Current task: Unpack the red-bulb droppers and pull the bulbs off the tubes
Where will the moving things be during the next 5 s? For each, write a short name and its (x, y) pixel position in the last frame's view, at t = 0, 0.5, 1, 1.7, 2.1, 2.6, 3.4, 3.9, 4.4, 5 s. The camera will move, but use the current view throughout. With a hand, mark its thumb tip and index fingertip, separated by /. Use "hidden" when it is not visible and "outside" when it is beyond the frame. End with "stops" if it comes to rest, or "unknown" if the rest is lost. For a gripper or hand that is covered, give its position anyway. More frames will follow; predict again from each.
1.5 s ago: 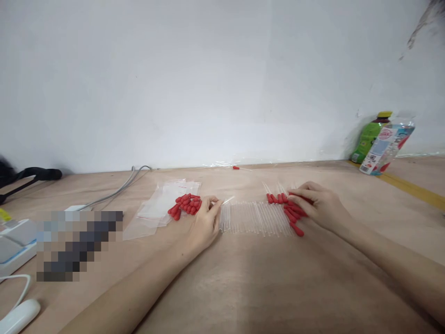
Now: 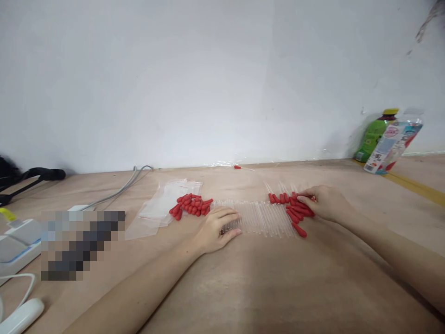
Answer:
red rubber bulb: (295, 196) (285, 189) (260, 223) (258, 233) (263, 233) (296, 196) (301, 201) hidden hidden hidden
clear dropper tube: (289, 186) (272, 176) (241, 223) (248, 230) (249, 231) (232, 200) (237, 210) hidden hidden hidden
red rubber bulb: hidden hidden hidden hidden hidden hidden hidden (289, 195) (285, 196) (264, 225)
clear dropper tube: hidden hidden hidden hidden hidden hidden hidden (283, 186) (273, 187) (247, 225)
left hand: (240, 231)/(244, 217) (234, 218)/(238, 204) (243, 225)/(246, 222) (244, 230)/(249, 231) (245, 232)/(249, 231) (227, 206)/(233, 201) (240, 225)/(246, 214) (244, 229)/(246, 213) (240, 224)/(244, 207) (247, 227)/(251, 222)
right hand: (300, 196)/(298, 198) (292, 196)/(292, 187) (268, 227)/(263, 217) (259, 230)/(255, 228) (268, 232)/(263, 229) (296, 196)/(291, 198) (296, 198)/(300, 205) (286, 196)/(288, 198) (290, 201)/(284, 196) (268, 229)/(266, 224)

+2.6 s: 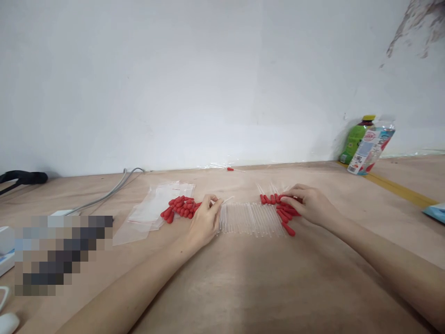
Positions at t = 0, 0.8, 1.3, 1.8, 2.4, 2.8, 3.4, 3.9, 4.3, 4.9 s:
clear dropper tube: (225, 201) (229, 211) hidden hidden hidden hidden hidden hidden hidden hidden
red rubber bulb: hidden hidden (280, 196) (275, 197) (255, 226) (251, 234) (258, 232) (292, 190) (294, 203) hidden
clear dropper tube: hidden hidden (274, 188) (263, 188) (239, 226) (242, 233) (244, 232) (227, 201) (231, 210) hidden
left hand: (219, 208)/(225, 202) (232, 226)/(237, 216) (236, 230)/(238, 214) (232, 225)/(236, 208) (239, 228)/(243, 223) (241, 232)/(242, 231) (240, 234)/(239, 235) (224, 209)/(230, 199) (228, 211)/(235, 211) (244, 237)/(242, 215)
right hand: (285, 197)/(281, 199) (286, 199)/(289, 205) (277, 197)/(279, 199) (279, 202)/(274, 197) (259, 229)/(256, 225) (250, 230)/(248, 227) (260, 230)/(255, 227) (291, 193)/(287, 189) (294, 206)/(295, 206) (288, 192)/(292, 197)

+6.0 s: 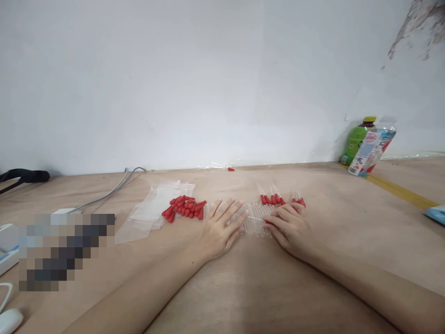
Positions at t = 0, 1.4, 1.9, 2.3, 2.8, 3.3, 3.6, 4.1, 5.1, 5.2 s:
red rubber bulb: (268, 222) (292, 190) (295, 197) hidden hidden hidden hidden hidden hidden hidden
clear dropper tube: (254, 218) (230, 202) (237, 211) hidden hidden hidden hidden hidden hidden hidden
red rubber bulb: hidden hidden hidden hidden hidden (284, 196) (281, 189) (257, 227) (264, 233) (268, 224)
clear dropper tube: hidden hidden hidden hidden hidden (279, 189) (270, 177) (245, 222) (249, 232) (247, 228)
left hand: (240, 227)/(248, 214) (224, 210)/(231, 203) (241, 222)/(245, 214) (247, 235)/(246, 216) (245, 229)/(246, 216) (243, 227)/(243, 214) (241, 225)/(241, 206) (243, 228)/(249, 222) (242, 235)/(248, 232) (239, 230)/(244, 227)
right hand: (267, 224)/(264, 222) (292, 194)/(286, 189) (296, 197)/(297, 197) (288, 205)/(293, 206) (284, 194)/(289, 199) (283, 195)/(288, 201) (280, 187)/(282, 194) (259, 229)/(254, 227) (267, 230)/(261, 227) (273, 222)/(267, 219)

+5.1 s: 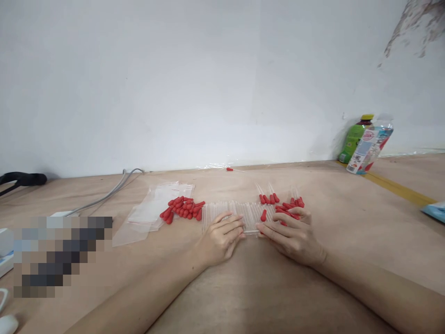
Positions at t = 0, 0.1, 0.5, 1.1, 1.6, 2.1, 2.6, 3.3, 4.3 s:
red rubber bulb: (262, 233) (266, 224) (299, 186) (291, 201) hidden hidden hidden hidden hidden
clear dropper tube: (248, 232) (246, 228) (235, 200) (241, 210) hidden hidden hidden hidden hidden
red rubber bulb: (264, 216) (264, 216) (264, 216) (264, 216) (265, 214) (288, 207) hidden hidden hidden
red rubber bulb: hidden hidden hidden hidden hidden hidden hidden (304, 197) (251, 243)
clear dropper tube: hidden hidden hidden hidden hidden hidden hidden (296, 188) (242, 241)
left hand: (241, 235)/(247, 232) (237, 230)/(243, 227) (229, 209)/(237, 203) (248, 223)/(248, 210) (249, 230)/(249, 210) (259, 236)/(252, 209) (259, 233)/(253, 213) (257, 231)/(253, 211) (238, 247)/(245, 243)
right hand: (265, 230)/(259, 227) (272, 222)/(266, 219) (297, 189)/(296, 187) (289, 196)/(293, 206) (260, 220)/(265, 212) (289, 213)/(282, 202) (296, 194)/(307, 203) (297, 189)/(305, 198) (252, 245)/(247, 242)

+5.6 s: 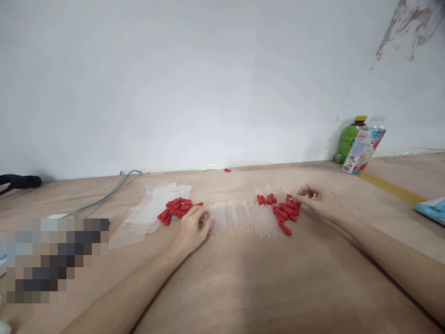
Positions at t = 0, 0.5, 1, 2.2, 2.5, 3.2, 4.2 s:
red rubber bulb: hidden hidden (298, 199) (244, 237) (244, 239) (268, 215) (289, 200)
clear dropper tube: hidden hidden (295, 191) (235, 233) (235, 237) (223, 224) (242, 212)
left hand: (209, 216)/(210, 215) (212, 218)/(212, 214) (211, 217)/(213, 215) (231, 237)/(236, 229) (232, 239)/(237, 235) (217, 228)/(223, 225) (248, 221)/(247, 210)
right hand: (294, 193)/(298, 195) (289, 196)/(293, 199) (295, 191)/(306, 199) (244, 236)/(239, 231) (243, 237)/(239, 234) (268, 216)/(263, 214) (295, 196)/(302, 200)

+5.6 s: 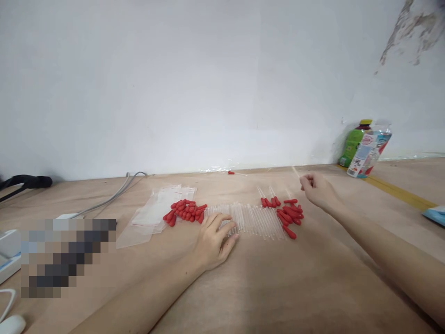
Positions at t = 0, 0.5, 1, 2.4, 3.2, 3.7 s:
red rubber bulb: (303, 186) (251, 240) (251, 245) (305, 197) (301, 204) hidden
clear dropper tube: (297, 174) (242, 237) (243, 242) (251, 212) hidden hidden
left hand: (235, 234)/(238, 225) (239, 241)/(244, 232) (241, 243)/(245, 239) (249, 217)/(252, 220) (233, 235)/(237, 230) (233, 235)/(237, 231)
right hand: (300, 182)/(298, 186) (252, 240)/(248, 237) (251, 242)/(248, 241) (306, 200)/(307, 199) (304, 194)/(302, 202) (284, 196)/(296, 201)

